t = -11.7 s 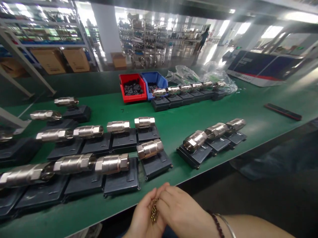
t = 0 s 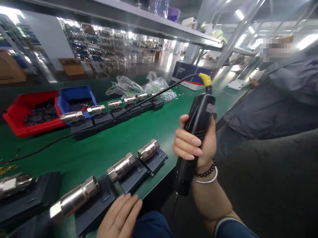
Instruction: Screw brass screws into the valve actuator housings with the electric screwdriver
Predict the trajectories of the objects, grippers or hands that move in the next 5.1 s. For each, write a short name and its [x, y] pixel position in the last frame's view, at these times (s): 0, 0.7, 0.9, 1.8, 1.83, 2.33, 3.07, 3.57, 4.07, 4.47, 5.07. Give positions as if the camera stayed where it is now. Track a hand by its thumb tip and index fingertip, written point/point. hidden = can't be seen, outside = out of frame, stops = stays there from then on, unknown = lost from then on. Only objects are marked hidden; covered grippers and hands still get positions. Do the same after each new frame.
black electric screwdriver: [195, 139] [177, 168] [175, 167] [196, 123] [195, 123] [194, 123] [187, 134] [183, 133] [164, 149] [175, 163] [133, 150]
steel valve with dark actuator housing: [152, 155] [152, 155] [152, 155] [152, 155] [152, 155] [153, 156] [153, 170] [154, 169] [149, 173] [145, 176] [145, 176]
steel valve with dark actuator housing: [126, 173] [126, 173] [126, 173] [126, 173] [126, 173] [114, 163] stops
right hand: [209, 113]/[188, 119] [195, 165]/[179, 163] [188, 165]/[174, 164] [178, 131]/[175, 121] [178, 130]/[175, 121] [178, 131]/[175, 122] [176, 143]/[172, 134] [176, 148]/[164, 132] [178, 143]/[169, 119] [198, 207]/[166, 177] [138, 153]/[135, 134]

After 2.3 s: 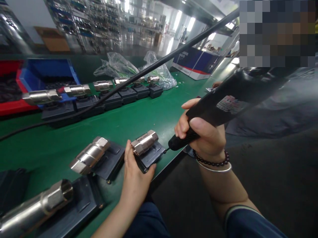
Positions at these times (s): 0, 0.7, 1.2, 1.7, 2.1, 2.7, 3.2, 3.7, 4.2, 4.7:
black electric screwdriver: [218, 110] [211, 126] [206, 124] hidden [189, 173] hidden [89, 117] [99, 109] [92, 110] [102, 106]
steel valve with dark actuator housing: [148, 149] [148, 165] [149, 164] [143, 171] [138, 175] [138, 175] [143, 168] stops
left hand: [150, 162]/[131, 142] [149, 178]/[140, 160] [150, 178]/[139, 160] [137, 201]/[122, 174] outside/[167, 230] [141, 204]/[121, 174] [152, 179]/[128, 162] stops
right hand: [191, 121]/[185, 107] [190, 139]/[181, 125] [189, 148]/[170, 121] unknown

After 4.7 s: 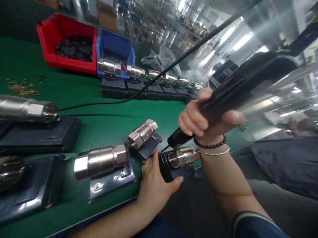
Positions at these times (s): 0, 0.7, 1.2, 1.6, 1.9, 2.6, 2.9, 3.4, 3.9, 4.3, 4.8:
black electric screwdriver: [230, 96] hidden hidden hidden hidden [297, 205] outside outside [309, 142] [283, 122] outside
steel valve with dark actuator housing: [178, 164] [182, 163] [182, 163] [185, 161] [190, 157] [196, 162] [196, 162] [207, 158] [204, 153] stops
left hand: [176, 176]/[156, 150] [173, 188]/[170, 150] [170, 183]/[172, 152] [168, 175]/[172, 149] [167, 171]/[178, 161] [212, 233]/[214, 233] outside/[206, 197] [181, 171]/[182, 164] [176, 169]/[185, 158] [177, 169]/[185, 159] [177, 166]/[186, 158]

